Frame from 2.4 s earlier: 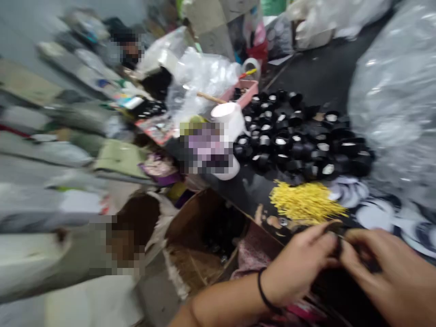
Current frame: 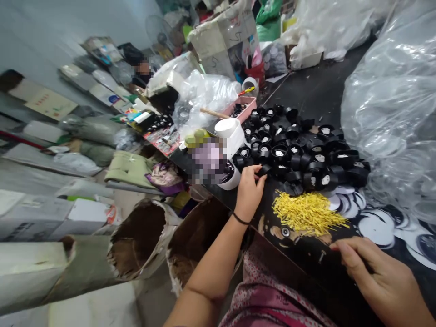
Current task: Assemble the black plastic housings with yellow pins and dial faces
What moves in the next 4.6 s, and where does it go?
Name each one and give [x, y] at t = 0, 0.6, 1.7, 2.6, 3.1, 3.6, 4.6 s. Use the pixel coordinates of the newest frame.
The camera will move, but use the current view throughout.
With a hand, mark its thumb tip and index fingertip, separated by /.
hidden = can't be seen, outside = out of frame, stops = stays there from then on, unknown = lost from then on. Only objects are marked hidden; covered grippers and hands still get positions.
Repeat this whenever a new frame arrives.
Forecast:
black round plastic housing: [262, 171] [303, 235] [337, 241] [338, 268] [312, 246] [323, 241] [336, 242]
round printed dial face: hidden hidden [344, 246] [342, 273] [313, 247] [323, 239] hidden
yellow pointer pin: hidden hidden hidden hidden hidden [346, 244] [341, 254]
left hand: [263, 174]/[261, 167] [296, 222]/[306, 214] [334, 239]/[342, 223] [336, 271]/[344, 256] [315, 247]/[317, 237] [314, 234]/[315, 222] [340, 259]/[339, 246]
right hand: [339, 248]/[332, 252] [333, 249]/[328, 223] [356, 244]/[344, 234] [354, 271]/[347, 259] [346, 228]/[351, 232] [341, 250]/[342, 251] [350, 258]/[353, 274]

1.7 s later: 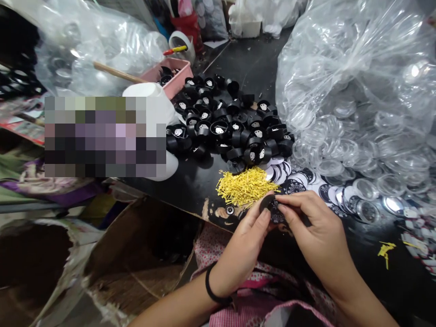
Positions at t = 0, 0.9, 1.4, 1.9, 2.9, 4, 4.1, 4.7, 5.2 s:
black round plastic housing: [271, 209] [273, 231] [253, 219] [260, 212] [271, 210] [279, 208] [278, 208] [281, 215] [231, 236]
round printed dial face: [276, 212] [276, 234] [254, 220] [260, 210] hidden [282, 213] [279, 209] hidden hidden
yellow pointer pin: hidden hidden hidden [279, 208] [274, 219] [283, 212] [279, 209] hidden hidden
clear round plastic cover: hidden hidden hidden hidden hidden hidden hidden [283, 220] [233, 243]
left hand: [269, 208]/[276, 192] [272, 234]/[279, 219] [254, 219]/[257, 209] [252, 208]/[255, 196] [274, 223]/[273, 212] [275, 214]/[276, 196] [271, 211]/[275, 196] [286, 223]/[288, 200] [229, 243]/[231, 219]
right hand: [284, 207]/[276, 201] [284, 229]/[280, 221] [281, 195]/[284, 198] [275, 216]/[277, 215] [280, 220]/[282, 232] [301, 200]/[298, 197] [324, 183]/[320, 173] [290, 207]/[283, 207] [268, 213]/[262, 217]

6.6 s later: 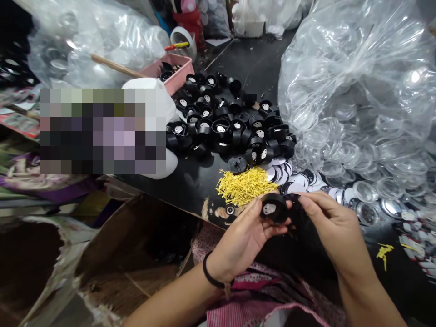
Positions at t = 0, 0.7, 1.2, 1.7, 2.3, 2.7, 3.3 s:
black round plastic housing: [274, 208] [273, 205] [277, 210] [257, 224] [251, 211] [258, 213] [268, 208]
round printed dial face: [296, 207] [279, 207] [281, 214] [267, 212] [252, 210] [259, 214] [270, 212]
left hand: [256, 195]/[274, 194] [273, 207]/[277, 192] [279, 219]/[281, 201] [253, 233]/[259, 214] [248, 211]/[255, 207] [256, 215]/[261, 201] [271, 217]/[273, 203]
right hand: [304, 197]/[296, 193] [284, 202]/[286, 202] [284, 208]/[295, 215] [273, 222]/[270, 218] [268, 211]/[270, 215] [275, 218]/[275, 221] [277, 219]/[277, 226]

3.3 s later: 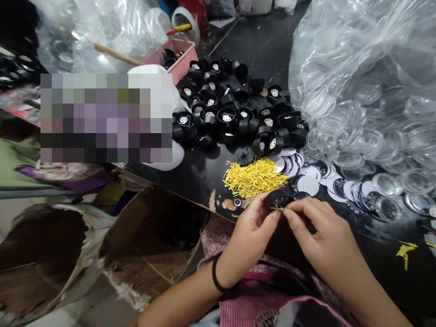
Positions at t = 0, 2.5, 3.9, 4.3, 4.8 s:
black round plastic housing: [277, 201] [286, 225] hidden hidden hidden
black round plastic housing: hidden hidden [266, 212] [263, 221] [270, 217]
left hand: [281, 210]/[283, 195] [300, 239]/[298, 206] [259, 231]/[258, 188] [253, 215]/[269, 210] [260, 209]/[275, 202]

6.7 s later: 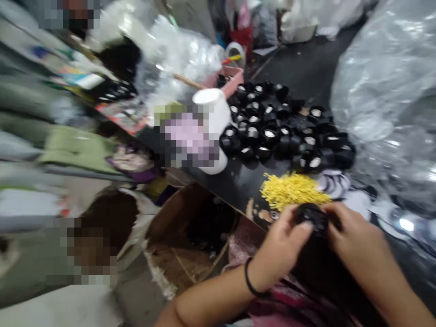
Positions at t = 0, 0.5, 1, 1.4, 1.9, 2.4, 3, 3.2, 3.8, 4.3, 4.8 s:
black round plastic housing: [311, 221] [322, 226] [309, 220] [316, 217] [335, 238] [317, 223] [326, 222] [333, 229] [345, 237] hidden hidden
round printed dial face: [313, 222] [323, 227] [311, 221] [318, 220] [318, 223] [319, 226] [329, 227] [335, 230] hidden hidden hidden
yellow pointer pin: hidden hidden [331, 222] [318, 225] hidden hidden [329, 227] [335, 231] hidden hidden hidden
clear round plastic cover: hidden hidden hidden hidden hidden hidden hidden [419, 189] [346, 241] hidden hidden
left hand: [312, 223]/[313, 209] [324, 229]/[323, 213] [305, 218]/[303, 197] [322, 228]/[320, 214] [327, 243]/[327, 221] [326, 239]/[321, 210] [323, 226]/[323, 208] [321, 221]/[326, 210] [358, 247]/[358, 219] [245, 216]/[243, 199] [304, 159]/[301, 157]

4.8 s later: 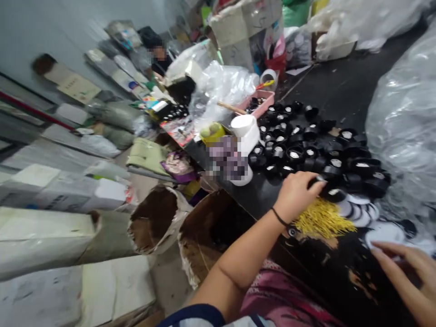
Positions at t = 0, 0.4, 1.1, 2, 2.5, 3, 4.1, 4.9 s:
black round plastic housing: [316, 185] [316, 213] [332, 220] [328, 253] [305, 224] [320, 229] [334, 236] [340, 231]
round printed dial face: hidden [378, 236] [353, 238] [331, 255] [306, 225] [320, 228] hidden [343, 237]
yellow pointer pin: hidden hidden hidden hidden [324, 229] hidden [337, 244] [345, 238]
left hand: [319, 180]/[318, 177] [305, 202]/[313, 202] [318, 210]/[341, 213] [335, 260]/[339, 244] [311, 227]/[312, 220] [323, 229]/[326, 223] [334, 243]/[339, 230] [345, 238]/[347, 223]

